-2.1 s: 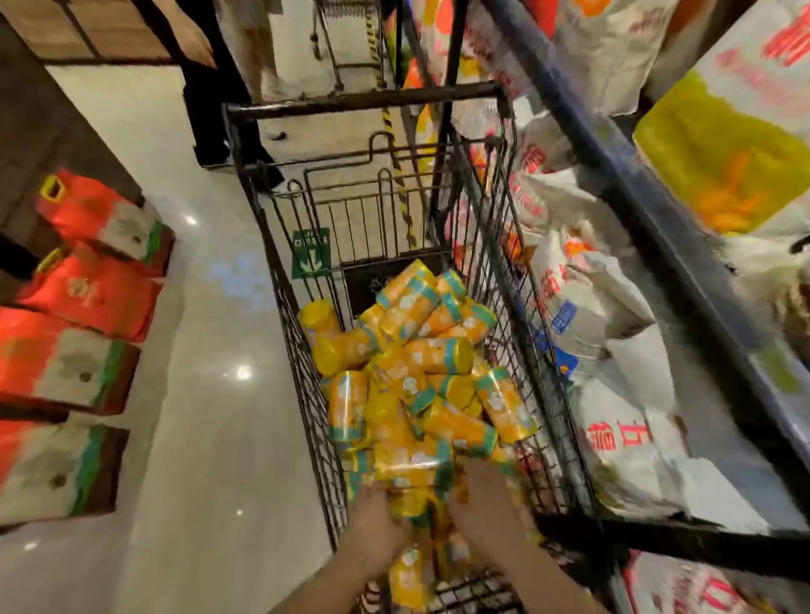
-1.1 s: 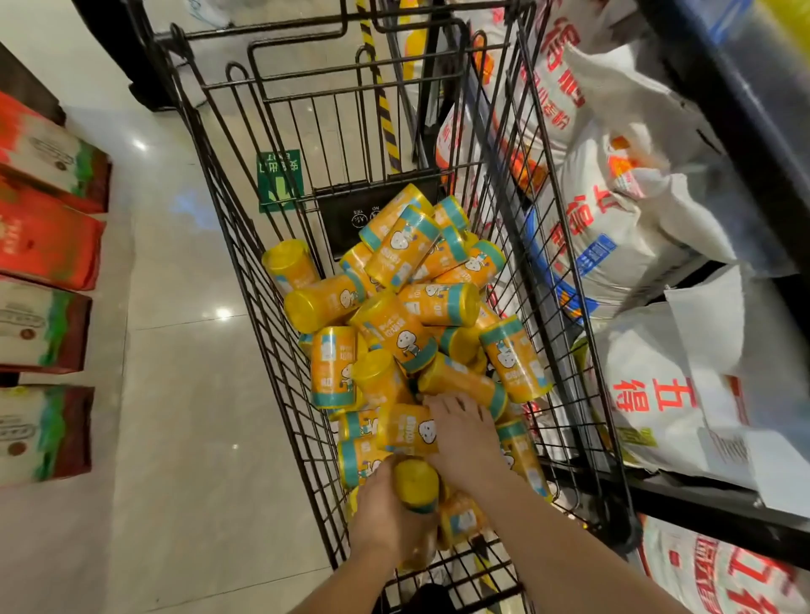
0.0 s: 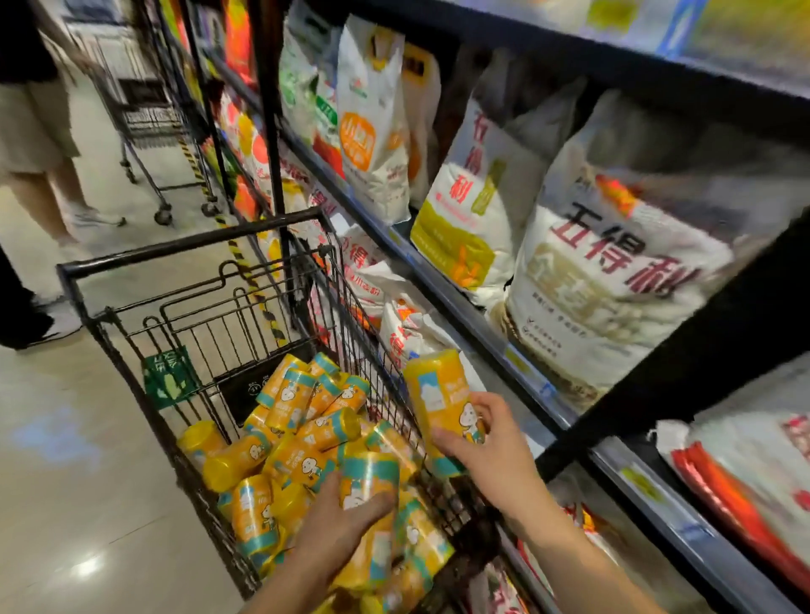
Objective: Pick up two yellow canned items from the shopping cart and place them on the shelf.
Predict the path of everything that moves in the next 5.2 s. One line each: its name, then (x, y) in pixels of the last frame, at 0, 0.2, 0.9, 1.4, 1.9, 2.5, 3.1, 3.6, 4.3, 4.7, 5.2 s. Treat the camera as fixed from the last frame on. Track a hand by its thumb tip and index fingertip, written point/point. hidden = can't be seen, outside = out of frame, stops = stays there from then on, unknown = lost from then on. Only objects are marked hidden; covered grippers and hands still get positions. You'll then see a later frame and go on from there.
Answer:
yellow can with teal band: (366, 519) (404, 485) outside hidden hidden hidden outside outside outside outside outside
yellow can with teal band: (443, 411) (510, 393) hidden hidden hidden hidden hidden outside outside outside outside
left hand: (392, 488)/(356, 467) (444, 505)/(407, 452) outside unknown
right hand: (431, 434)/(459, 402) (492, 423)/(526, 384) unknown

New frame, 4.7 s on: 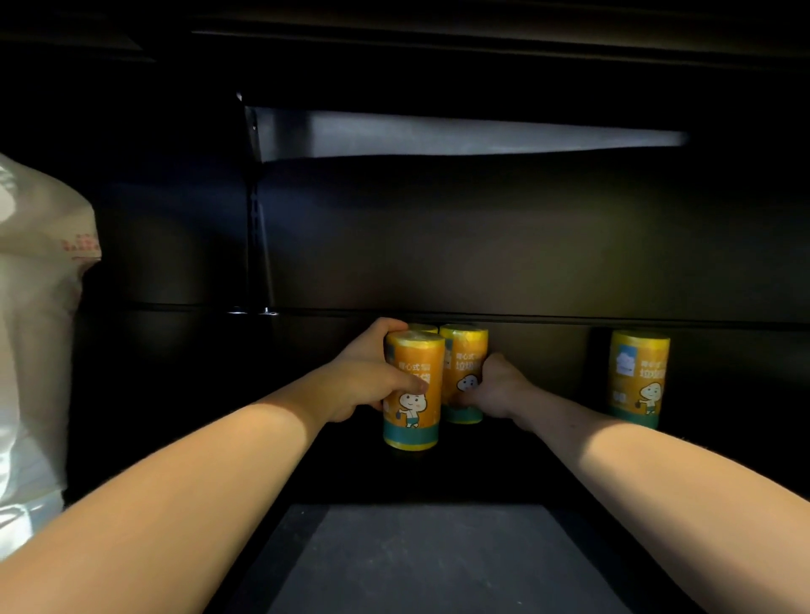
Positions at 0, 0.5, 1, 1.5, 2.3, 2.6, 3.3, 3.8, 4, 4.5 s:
yellow can with teal band: (414, 390) (413, 391) (428, 398) stops
yellow can with teal band: (463, 373) (464, 373) (478, 381) stops
left hand: (424, 391)/(410, 329) (432, 391)/(400, 318) (437, 392)/(382, 326) outside unknown
right hand: (444, 404)/(475, 370) (456, 403)/(491, 367) (506, 410)/(528, 364) outside unknown

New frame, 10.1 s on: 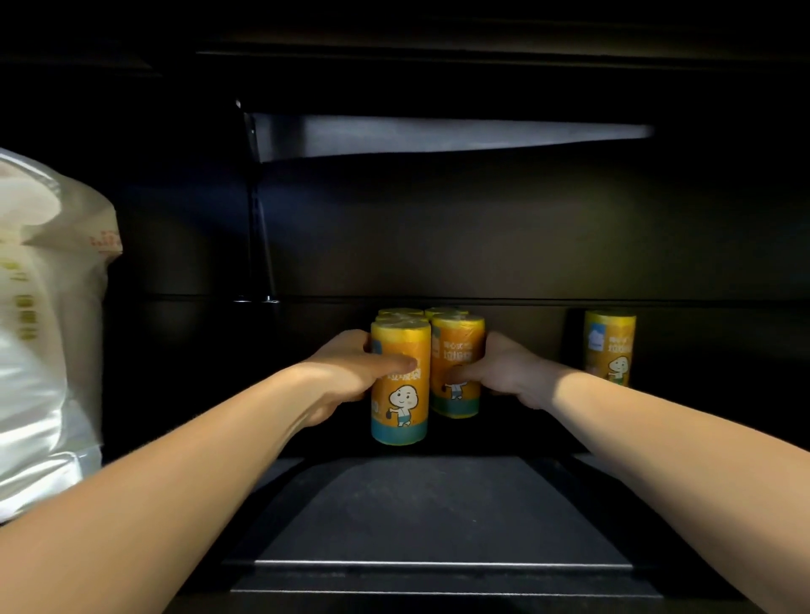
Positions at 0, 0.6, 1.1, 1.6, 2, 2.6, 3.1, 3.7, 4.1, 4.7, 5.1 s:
left hand: (416, 363)/(403, 349) (413, 333)/(371, 304) (566, 601)/(523, 501) unknown
right hand: (435, 382)/(457, 352) (484, 348)/(508, 308) outside/(739, 500) unknown

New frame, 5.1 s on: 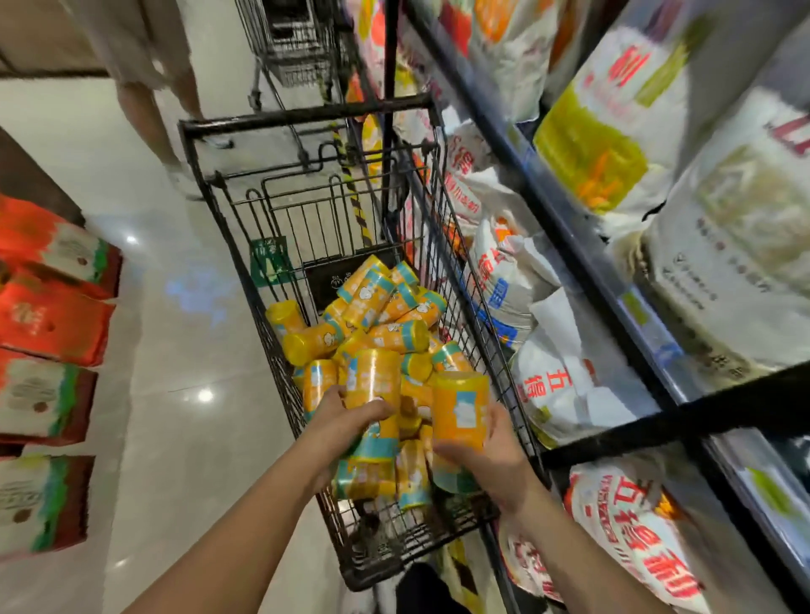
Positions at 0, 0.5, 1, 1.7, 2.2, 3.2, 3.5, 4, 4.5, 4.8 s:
yellow can with teal band: (372, 405) (418, 356) outside hidden hidden hidden hidden hidden hidden hidden
yellow can with teal band: (459, 428) (551, 420) hidden hidden hidden hidden hidden hidden hidden hidden
left hand: (398, 409)/(370, 384) (454, 379)/(435, 327) outside unknown
right hand: (426, 453)/(453, 412) (534, 430)/(547, 380) unknown

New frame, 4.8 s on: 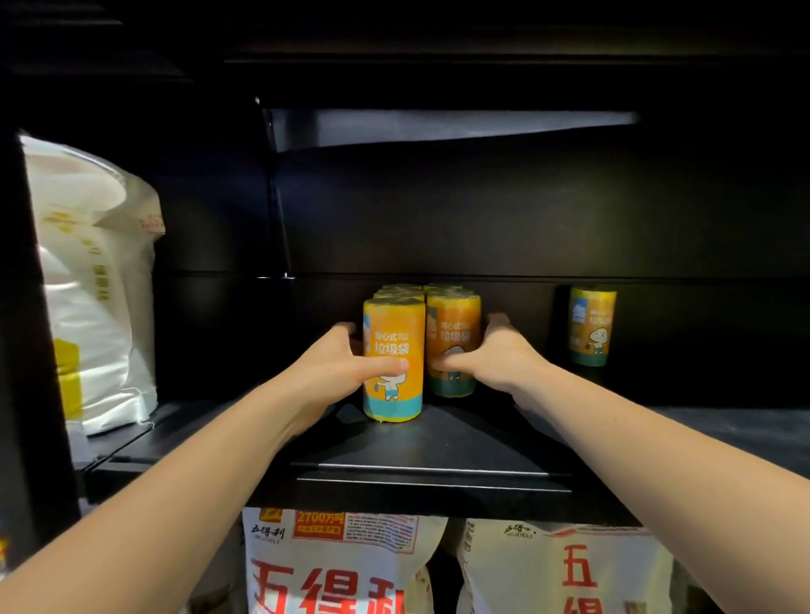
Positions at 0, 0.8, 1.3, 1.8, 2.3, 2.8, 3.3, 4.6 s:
left hand: (413, 368)/(376, 335) (421, 447)/(388, 380) outside outside unknown
right hand: (432, 362)/(476, 330) (520, 440)/(536, 396) outside outside outside outside outside outside

